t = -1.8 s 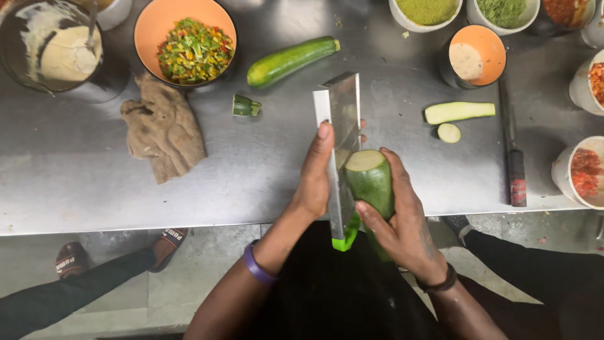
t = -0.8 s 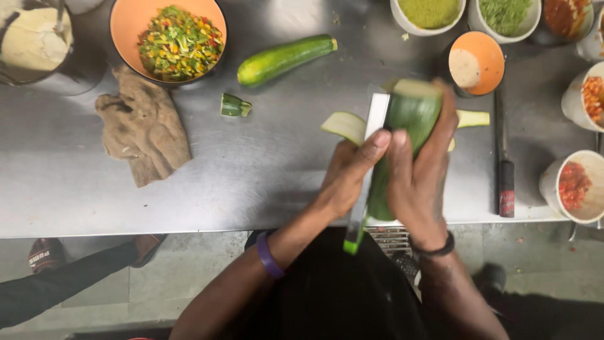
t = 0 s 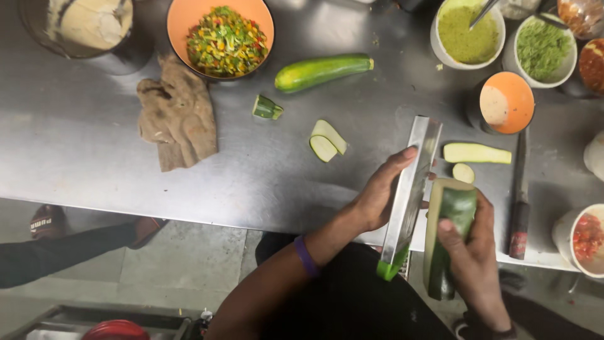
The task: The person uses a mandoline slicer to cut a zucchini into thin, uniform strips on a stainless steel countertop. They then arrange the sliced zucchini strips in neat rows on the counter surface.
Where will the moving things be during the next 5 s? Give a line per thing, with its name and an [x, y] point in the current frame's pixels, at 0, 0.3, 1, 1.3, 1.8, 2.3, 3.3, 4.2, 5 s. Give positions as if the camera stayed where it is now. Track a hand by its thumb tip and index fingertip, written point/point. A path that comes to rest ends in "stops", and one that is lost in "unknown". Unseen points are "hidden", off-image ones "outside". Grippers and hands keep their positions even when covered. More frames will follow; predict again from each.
steel mandoline slicer with green handle: [410, 196] [412, 198] [396, 178] [381, 162] [402, 165] [401, 183] [411, 194] [427, 198] [441, 190]
thick trimmed zucchini: [448, 236] [432, 232] [438, 135] [492, 74] [421, 203] [470, 13] [473, 105] [458, 198] [460, 233]
left hand: [407, 152]/[429, 161] [406, 155]/[436, 164] [404, 146]/[417, 150] [373, 123]/[397, 121] [402, 135]/[425, 132] [402, 145]/[420, 150] [418, 156]/[436, 159] [439, 162]/[442, 178] [446, 158]/[472, 159]
right hand: [440, 218]/[463, 183] [415, 231]/[453, 194] [435, 108]/[479, 77] [504, 46]/[519, 22] [412, 188]/[446, 148] outside [478, 62]/[529, 28] [460, 181]/[487, 148] [453, 217]/[495, 183]

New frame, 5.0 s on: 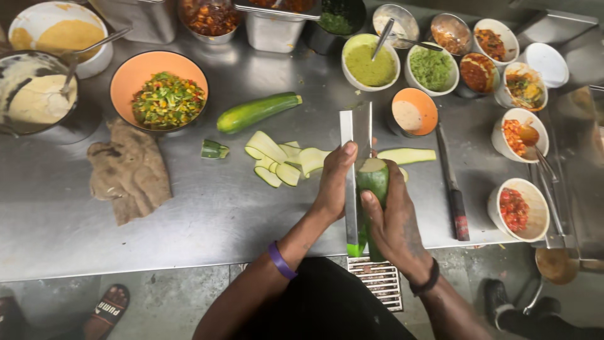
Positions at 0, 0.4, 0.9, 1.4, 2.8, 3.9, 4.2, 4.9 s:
steel mandoline slicer with green handle: [356, 177] [365, 203] [349, 175] [364, 191] [345, 168] [345, 165] [360, 168] [341, 161]
thick trimmed zucchini: [374, 203] [382, 108] [367, 206] [379, 120] [413, 151] [402, 171] [376, 192] [411, 139]
left hand: [348, 149]/[371, 149] [363, 167]/[375, 176] [333, 143]/[361, 139] [360, 157]/[374, 167] [324, 135]/[349, 128] [326, 126]/[353, 124] [356, 137]/[377, 135] [322, 125]/[347, 121]
right hand: [364, 191]/[386, 159] [379, 73]/[392, 68] [362, 198]/[380, 166] [376, 88]/[390, 74] [421, 114]/[416, 116] [401, 142]/[400, 125] [377, 171]/[385, 147] [424, 103]/[419, 119]

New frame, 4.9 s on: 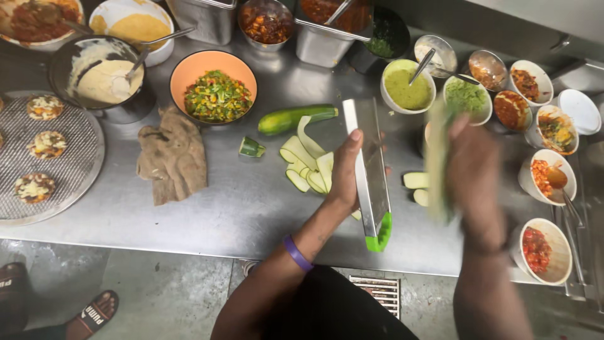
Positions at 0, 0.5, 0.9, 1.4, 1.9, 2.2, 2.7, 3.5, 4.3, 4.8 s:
steel mandoline slicer with green handle: [368, 173] [402, 188] [386, 200] [383, 179] [394, 208] [368, 169] [389, 187] [370, 178] [379, 184] [378, 176]
thick trimmed zucchini: [440, 159] [418, 185] [426, 70] [400, 203] [413, 78] [406, 194] [409, 165] [431, 170] [395, 141] [421, 169]
left hand: [354, 137]/[377, 136] [403, 156]/[416, 160] [389, 168]/[402, 171] [380, 148]/[398, 149] [392, 172]/[404, 176] [349, 135]/[376, 135] [393, 158]/[400, 171] [359, 141]/[379, 139] [382, 151]/[385, 168] [363, 137]/[385, 138]
right hand: [457, 126]/[448, 140] [423, 159]/[430, 137] [446, 22]/[437, 61] [398, 182]/[411, 156] [420, 30]/[423, 30] [405, 174]/[402, 157] [411, 139]/[418, 121] [460, 135]/[406, 144] [398, 112]/[407, 89] [439, 123]/[417, 137]

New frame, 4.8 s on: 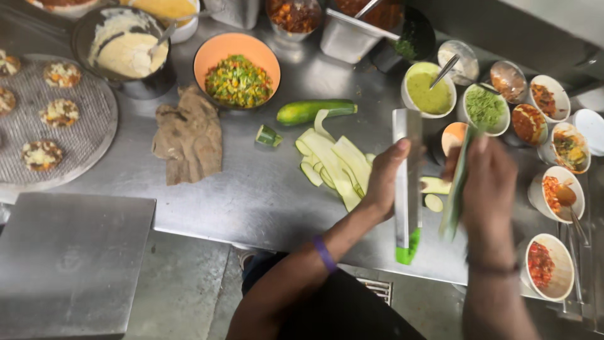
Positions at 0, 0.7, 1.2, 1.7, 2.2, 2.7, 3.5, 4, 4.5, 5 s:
steel mandoline slicer with green handle: [408, 184] [427, 212] [403, 202] [441, 208] [416, 197] [397, 180] [417, 214] [413, 192] [445, 218] [430, 229]
thick trimmed zucchini: [457, 182] [445, 220] [449, 108] [447, 245] [431, 156] [423, 222] [435, 166] [436, 216] [451, 278] [442, 261]
left hand: [398, 144]/[418, 147] [435, 177]/[440, 189] [401, 162]/[422, 168] [444, 171]/[457, 180] [417, 159]/[433, 176] [381, 140]/[417, 150] [419, 180]/[433, 189] [406, 145]/[427, 142] [440, 174]/[469, 193] [422, 183]/[454, 197]
right hand: [482, 139]/[455, 149] [452, 196]/[469, 164] [468, 52]/[459, 58] [457, 221]/[471, 188] [439, 86]/[439, 78] [429, 188]/[433, 166] [464, 92]/[456, 100] [459, 165]/[452, 160] [449, 244]/[468, 213] [442, 259]/[461, 225]

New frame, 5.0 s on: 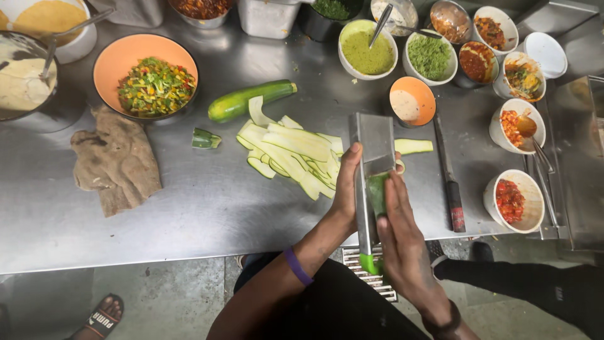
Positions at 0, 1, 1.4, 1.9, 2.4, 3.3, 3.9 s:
steel mandoline slicer with green handle: [372, 189] [342, 168] [344, 163] [322, 146] [348, 158] [364, 167] [336, 163]
thick trimmed zucchini: [380, 219] [341, 99] [340, 90] [373, 66] [361, 189] [364, 200] [328, 150]
left hand: [351, 145]/[389, 150] [324, 123]/[347, 126] [325, 117]/[350, 108] [286, 102]/[333, 104] [316, 116]/[359, 110] [344, 130]/[376, 128] [313, 123]/[342, 125]
right hand: [381, 217]/[392, 178] [331, 51]/[344, 22] [335, 83]/[361, 45] [369, 63]/[383, 21] [361, 195]/[373, 150] [369, 179]/[373, 139] [337, 149]/[346, 102]

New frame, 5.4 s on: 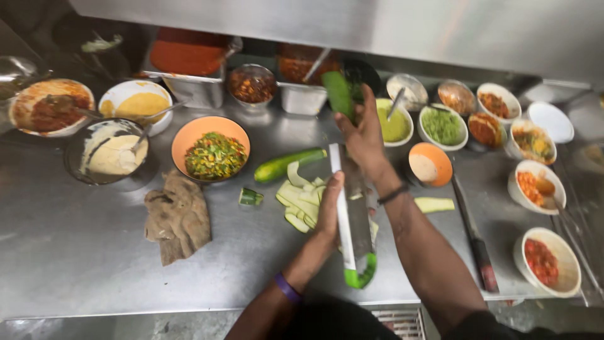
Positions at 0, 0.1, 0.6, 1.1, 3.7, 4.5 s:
steel mandoline slicer with green handle: [352, 214] [349, 215] [368, 225] [401, 205] hidden [410, 242]
thick trimmed zucchini: [342, 111] [352, 120] [382, 178] [373, 173] [373, 173] hidden
brown cloth rag: [177, 218] [177, 218] [177, 218] [177, 218] [190, 219] [349, 149]
left hand: [337, 174]/[359, 176] [330, 176]/[357, 182] [329, 185]/[360, 184] [339, 181]/[360, 178] [192, 217]/[172, 191] [145, 251]/[152, 243]
right hand: [338, 116]/[363, 83] [353, 125]/[370, 95] [389, 179]/[397, 158] [386, 264]/[408, 207] unknown

